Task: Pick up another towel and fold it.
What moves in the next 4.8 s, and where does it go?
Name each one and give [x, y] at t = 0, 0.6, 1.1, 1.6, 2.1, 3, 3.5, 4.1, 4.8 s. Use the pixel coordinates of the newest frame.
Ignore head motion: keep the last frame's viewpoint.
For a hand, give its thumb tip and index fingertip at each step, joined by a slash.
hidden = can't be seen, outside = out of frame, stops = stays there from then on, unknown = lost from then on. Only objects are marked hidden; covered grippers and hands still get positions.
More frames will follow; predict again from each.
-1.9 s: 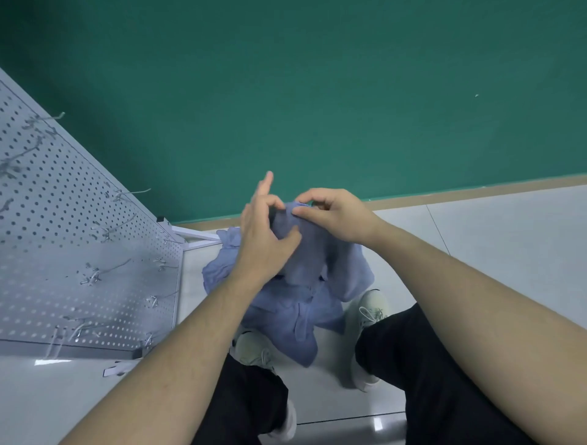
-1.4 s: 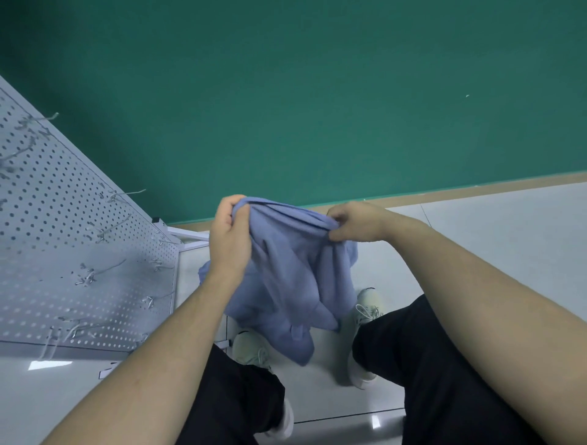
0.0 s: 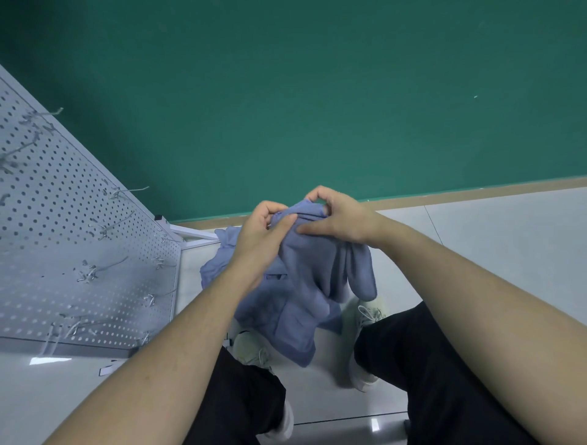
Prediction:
blue towel with printed logo: [316, 257] [288, 245] [287, 246] [292, 246] [291, 251] [288, 258] [293, 250] [291, 248] [283, 231]
left hand: [295, 213]/[289, 213] [239, 208]/[225, 184] [227, 200]/[225, 195] [258, 210]/[254, 207] [276, 210]/[286, 207] [277, 215]/[285, 207] [275, 205]/[281, 214] [267, 201]/[273, 211] [234, 175]/[242, 186]
right hand: [297, 228]/[306, 214] [330, 206]/[349, 210] [348, 213]/[352, 213] [315, 202]/[333, 201] [292, 214]/[303, 216] [289, 211]/[275, 210] [304, 224]/[302, 203] [298, 220]/[313, 213] [329, 200]/[336, 195]

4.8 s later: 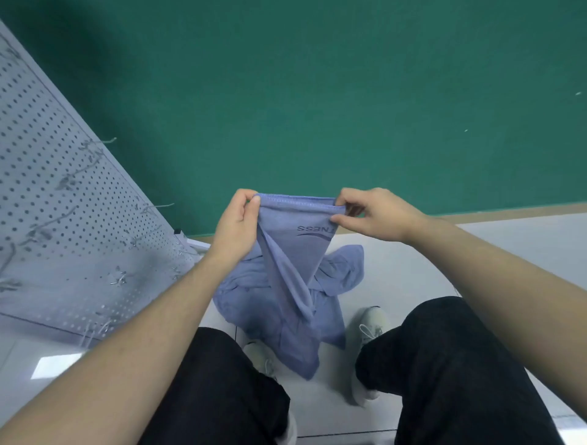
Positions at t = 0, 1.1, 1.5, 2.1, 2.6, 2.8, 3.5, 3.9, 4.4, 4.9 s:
blue towel with printed logo: [293, 243] [321, 195] [333, 225] [328, 253] [355, 224] [365, 236] [313, 289] [398, 237] [369, 286] [290, 254]
left hand: [255, 196]/[261, 205] outside outside/[247, 52] [225, 97]/outside [286, 132]/[292, 76] [283, 75]/outside [224, 122]/[223, 75] [314, 133]/[274, 30] [296, 130]/[325, 16] [234, 106]/[186, 11]
right hand: [333, 218]/[339, 214] outside outside outside outside outside [346, 88]/[303, 102] [381, 37]/outside [388, 28]/outside [364, 101]/[327, 68]

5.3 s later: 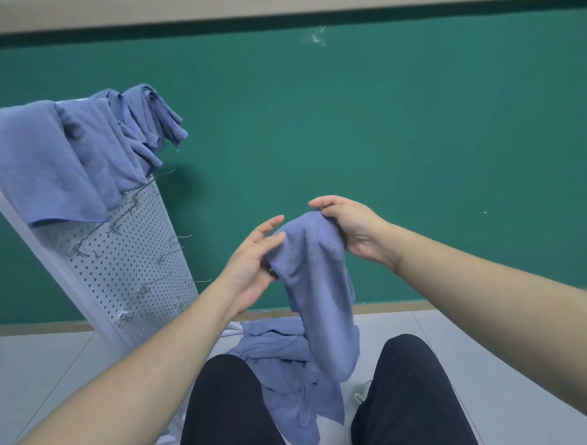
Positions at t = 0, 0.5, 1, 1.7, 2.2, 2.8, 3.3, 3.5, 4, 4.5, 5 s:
blue towel with printed logo: [319, 280] [293, 290] [303, 277] [319, 289] [308, 289] [307, 289] [304, 293] [309, 281] [308, 289] [293, 289] [297, 299]
left hand: [286, 237]/[287, 221] [288, 225]/[287, 208] [268, 212]/[265, 195] [287, 242]/[288, 224] [287, 234]/[288, 224] [287, 248]/[285, 228] [283, 250]/[286, 247] [282, 235]/[277, 240] [267, 218]/[265, 223] [278, 236]/[271, 245] [289, 237]/[282, 232]
right hand: [323, 216]/[309, 207] [308, 227]/[299, 205] [309, 218]/[298, 211] [310, 230]/[303, 218] [319, 228]/[317, 225] [323, 245]/[316, 230] [329, 240]/[330, 239] [330, 224]/[328, 228] [299, 220]/[322, 220] [303, 231]/[323, 232] [299, 228]/[310, 226]

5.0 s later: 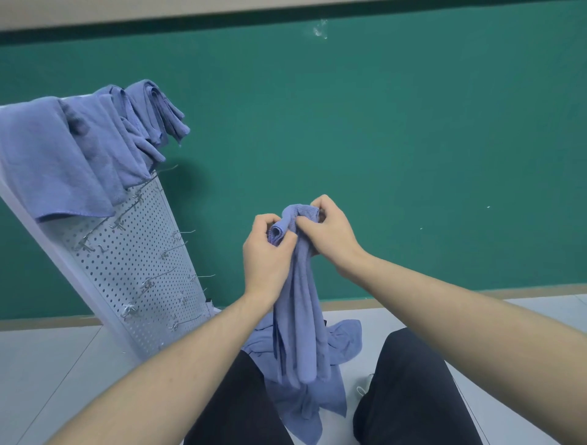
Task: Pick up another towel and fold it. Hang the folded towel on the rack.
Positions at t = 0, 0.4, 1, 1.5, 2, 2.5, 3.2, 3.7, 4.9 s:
blue towel with printed logo: [299, 292] [293, 274] [292, 277] [296, 283] [272, 285] [202, 296] [208, 229] [199, 182] [179, 188]
left hand: [291, 231]/[284, 226] [284, 220]/[291, 215] [266, 216]/[277, 215] [258, 217]/[268, 220] [277, 255]/[280, 258] [219, 248]/[221, 250] [198, 207]/[203, 215] [182, 169]/[188, 173] [163, 164]/[170, 168]
right hand: [301, 222]/[312, 220] [287, 214]/[290, 221] [292, 237]/[305, 214] [285, 259]/[285, 257] [276, 229]/[275, 238] [239, 243]/[240, 223] [210, 194]/[226, 202] [203, 159]/[204, 163] [181, 165]/[176, 159]

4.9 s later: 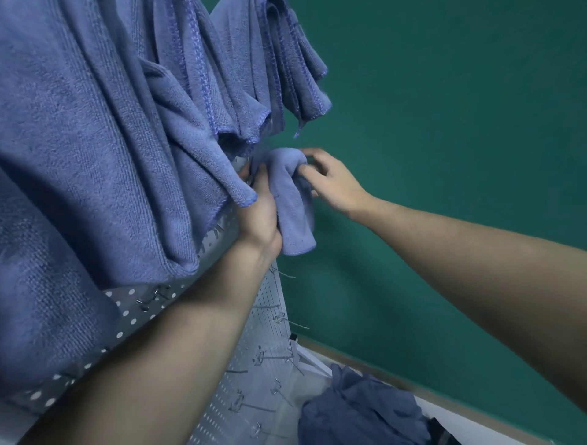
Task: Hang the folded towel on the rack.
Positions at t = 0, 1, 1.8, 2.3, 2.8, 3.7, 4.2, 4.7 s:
blue towel with printed logo: [289, 195] [277, 197] [274, 206] stops
blue towel: [362, 424] [362, 424] [362, 424] [362, 424] outside outside outside outside
left hand: [268, 165]/[279, 171] [278, 219]/[256, 195] [362, 355]/[364, 334] outside outside/[395, 444] outside outside outside
right hand: [298, 168]/[292, 155] [278, 200]/[286, 198] [450, 338]/[443, 328] outside/[477, 442] outside outside outside outside

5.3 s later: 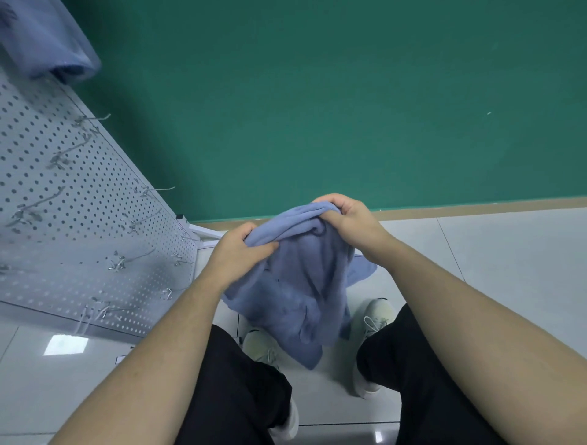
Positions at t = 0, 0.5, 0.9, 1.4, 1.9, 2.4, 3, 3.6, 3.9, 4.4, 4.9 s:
blue towel: [307, 257] [288, 253] [294, 244] [308, 254] [318, 251] [309, 243] [298, 251] [300, 264] [296, 266] [296, 263] [295, 258]
left hand: [275, 244]/[264, 244] [288, 234]/[284, 227] [268, 229]/[267, 224] [286, 242]/[290, 248] [268, 227]/[270, 244] [246, 220]/[249, 226] [244, 220]/[241, 221] [286, 218]/[297, 218] [289, 219]/[298, 217] [278, 216]/[290, 223] [262, 202]/[271, 216]
right hand: [321, 211]/[310, 209] [286, 239]/[296, 228] [311, 210]/[306, 205] [312, 204]/[308, 212] [363, 184]/[363, 195] [358, 185]/[359, 195] [352, 203]/[355, 201] [295, 216]/[301, 218] [293, 217]/[292, 221] [295, 231]/[286, 225] [296, 227]/[309, 220]

